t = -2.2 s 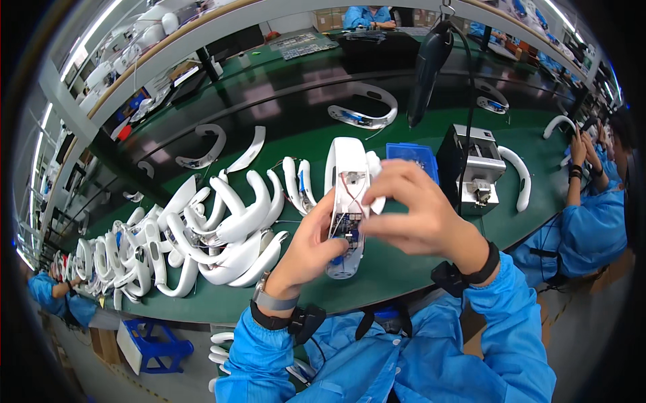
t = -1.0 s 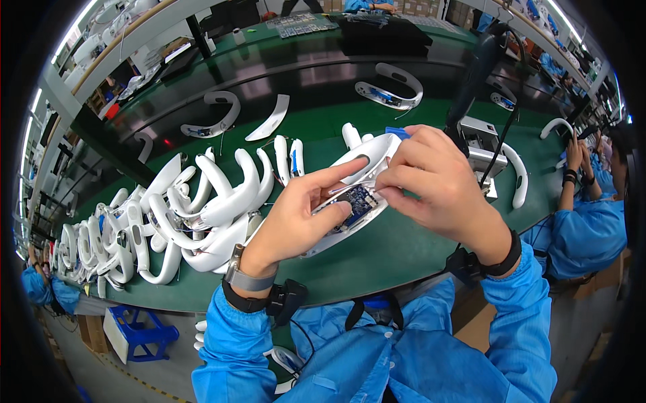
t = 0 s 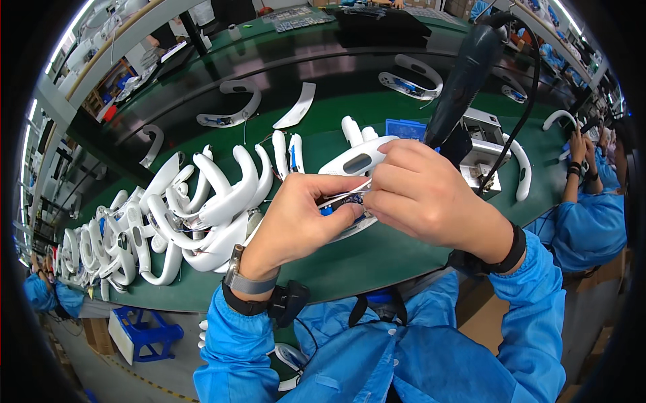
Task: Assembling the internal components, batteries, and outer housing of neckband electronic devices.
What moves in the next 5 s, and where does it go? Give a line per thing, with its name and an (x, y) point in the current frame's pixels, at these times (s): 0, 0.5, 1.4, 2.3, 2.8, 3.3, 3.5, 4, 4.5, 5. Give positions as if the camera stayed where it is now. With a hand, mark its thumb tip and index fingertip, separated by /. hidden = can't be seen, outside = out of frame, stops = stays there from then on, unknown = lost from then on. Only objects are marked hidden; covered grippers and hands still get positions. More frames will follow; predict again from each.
white neckband device with open circuit board: (351, 186) (364, 118) (410, 68) (520, 92) stops
white neckband device with loose wires: (236, 111) (236, 111) (236, 111) (307, 72) (303, 161) (362, 177) (356, 183) (338, 187) (336, 190) (346, 174)
white neckband device with red and blue wires: (153, 147) (153, 147) (153, 147) (153, 147) (153, 147) (153, 147) (153, 147) (153, 147) (153, 147) (245, 107)
left hand: (355, 208)/(363, 184) (335, 147)/(337, 116) (369, 84)/(370, 84) (299, 96)/(296, 90) (266, 185)/(276, 165) (324, 202)/(334, 179) (329, 208)/(335, 188) (318, 211)/(326, 192) (324, 211)/(324, 191) (252, 121)/(245, 115)
right hand: (384, 212)/(382, 199) (434, 175)/(436, 164) (390, 165)/(386, 160) (398, 164)/(393, 160) (399, 160)/(392, 156) (399, 159)/(392, 155) (399, 159)/(392, 156) (396, 161)/(388, 159) (394, 162)/(386, 159) (402, 166)/(395, 159)

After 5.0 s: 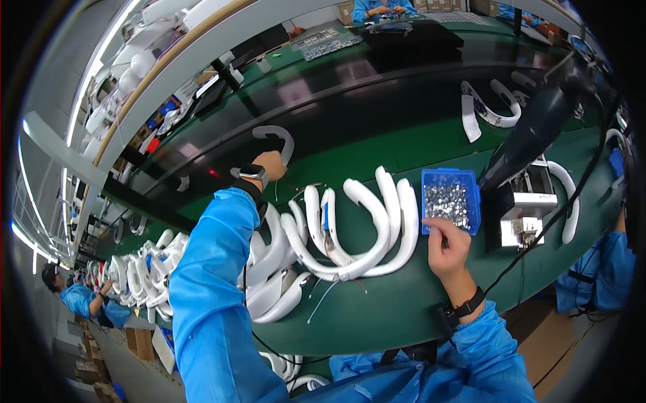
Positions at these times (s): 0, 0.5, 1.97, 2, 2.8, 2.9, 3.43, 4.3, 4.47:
white neckband device with red and blue wires: (280, 151) (264, 135) (365, 294) (365, 294) (358, 292) (355, 290) (365, 280) (365, 284) (359, 291)
left hand: (287, 168)/(280, 160) (262, 115)/(260, 122) (354, 289)/(358, 260) (353, 290)/(357, 260) (356, 293)/(356, 260) (356, 295)/(356, 260) (357, 291)/(355, 259) (360, 289)/(361, 257) (363, 293)/(367, 261)
right hand: (436, 226)/(428, 220) (439, 223)/(430, 218) (438, 208)/(439, 207) (436, 211)/(438, 209) (491, 253)/(486, 255) (530, 317)/(517, 318) (543, 179)/(541, 156) (534, 186)/(532, 190) (535, 189)/(535, 194)

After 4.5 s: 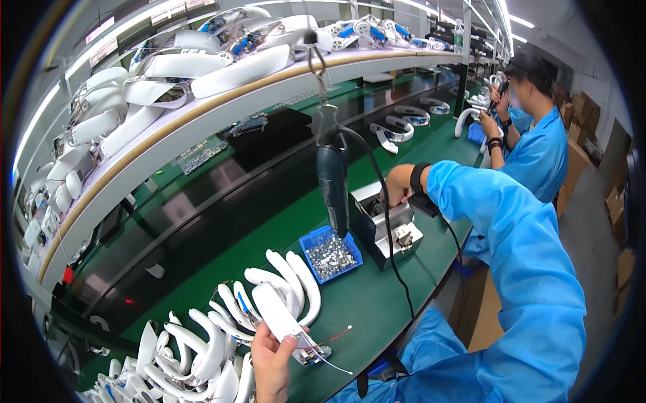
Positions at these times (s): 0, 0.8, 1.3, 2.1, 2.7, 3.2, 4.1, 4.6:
left hand: (293, 336)/(285, 316) (299, 333)/(288, 309) (294, 333)/(283, 309) (289, 332)/(281, 313) (292, 330)/(287, 313) (285, 318)/(284, 302) (276, 319)/(281, 305) (288, 324)/(282, 305)
right hand: (397, 206)/(399, 209) (400, 204)/(406, 203) (392, 214)/(386, 216) (373, 267)/(362, 271) (328, 254)/(324, 252) (323, 262)/(323, 258) (306, 317)/(303, 313) (306, 328)/(300, 320)

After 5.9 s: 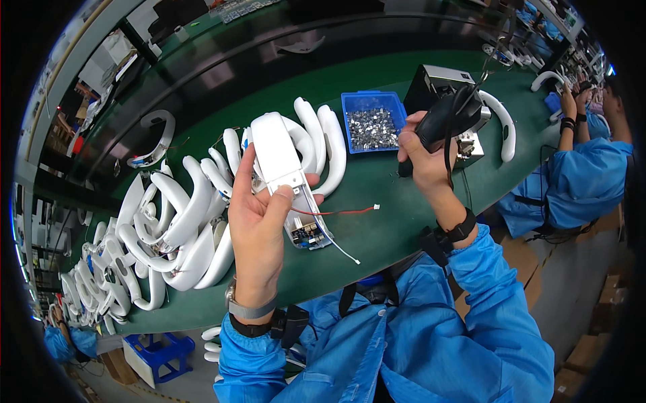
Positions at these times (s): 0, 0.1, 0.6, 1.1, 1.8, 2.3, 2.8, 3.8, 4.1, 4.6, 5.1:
white neckband device with red and blue wires: (287, 176) (286, 177) (288, 176) (286, 175) (296, 195) (296, 198) (292, 183) (299, 195) (308, 208) (308, 217) (291, 175)
black hanging electric screwdriver: (442, 123) (441, 123) (470, 96) hidden hidden hidden hidden hidden hidden hidden (481, 118)
left hand: (286, 183)/(261, 148) (287, 184)/(258, 145) (287, 182)/(274, 144) (301, 181)/(307, 167) (300, 187)/(307, 189) (300, 186)/(301, 189) (276, 183)/(260, 139) (298, 190)/(258, 137) (296, 187)/(252, 137) (297, 187)/(252, 136) (290, 184)/(266, 138)
right hand: (398, 134)/(406, 120) (397, 135)/(405, 122) (431, 106)/(424, 64) (230, 28)/outside (153, 81)/outside (165, 78)/outside outside unknown

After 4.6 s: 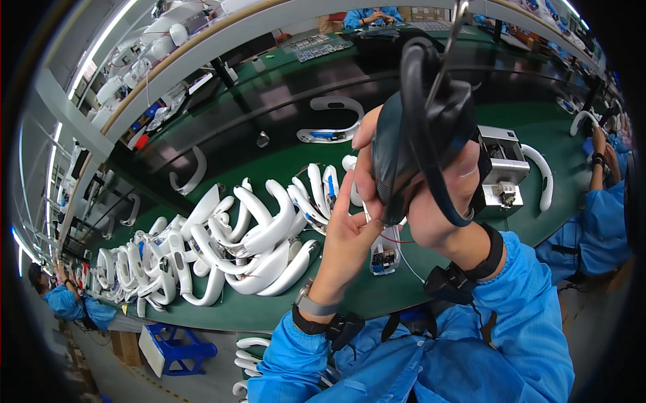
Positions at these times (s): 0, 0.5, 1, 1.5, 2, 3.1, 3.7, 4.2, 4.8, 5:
white neckband device with red and blue wires: (384, 242) (376, 207) (383, 208) (379, 208) (375, 206) (371, 213) (373, 212) (373, 213) (367, 218) (374, 232)
black hanging electric screwdriver: (416, 141) (503, 178) (489, 180) (515, 132) (504, 133) (446, 131) (450, 133) (447, 131) (410, 130) (395, 136)
left hand: (380, 218)/(347, 172) (376, 214)/(359, 176) (379, 213)/(391, 196) (408, 228)/(409, 217) (398, 225)/(396, 224) (391, 229)/(367, 181) (392, 228)/(366, 180) (393, 229)/(367, 180) (388, 233)/(364, 177) (379, 239)/(365, 182)
right hand: (492, 151)/(357, 136) (532, 190)/(486, 155) (514, 190)/(475, 163) (593, 141)/(473, 89) (591, 155)/(442, 94) (541, 135)/(385, 101) (544, 138)/(389, 99) (534, 134)/(384, 103) (476, 128)/(334, 139) (458, 115)/(329, 143)

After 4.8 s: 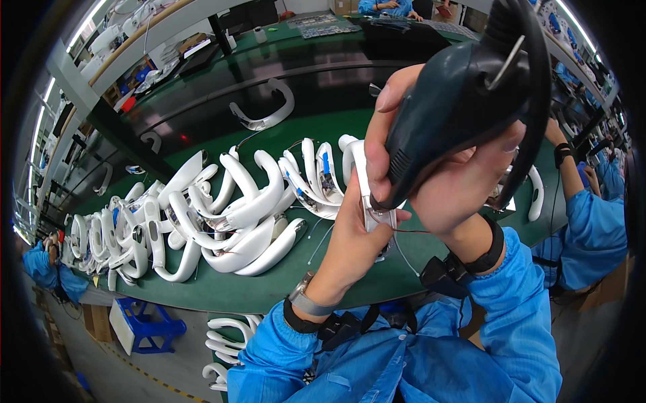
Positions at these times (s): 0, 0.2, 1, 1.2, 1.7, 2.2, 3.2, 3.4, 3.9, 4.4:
white neckband device with red and blue wires: (370, 201) (376, 217) (374, 199) (377, 199) (372, 204) (367, 210) (370, 212) (371, 212) (368, 212) (372, 201)
black hanging electric screwdriver: (449, 111) (428, 115) (466, 107) stops
left hand: (391, 220)/(370, 158) (381, 226)/(371, 163) (377, 221)/(376, 193) (374, 216)/(371, 185) (367, 228)/(370, 178) (358, 240)/(371, 183) (371, 235)/(380, 183) (371, 235)/(380, 182) (367, 231)/(378, 176) (375, 226)/(385, 175)
right hand: (547, 119)/(369, 103) (528, 103)/(359, 108) (428, 222)/(425, 211) (401, 245)/(401, 231) (390, 225)/(389, 218) (390, 220)/(385, 214) (389, 227)/(389, 220) (393, 226)/(390, 219) (386, 221)/(383, 213) (391, 224)/(392, 214)

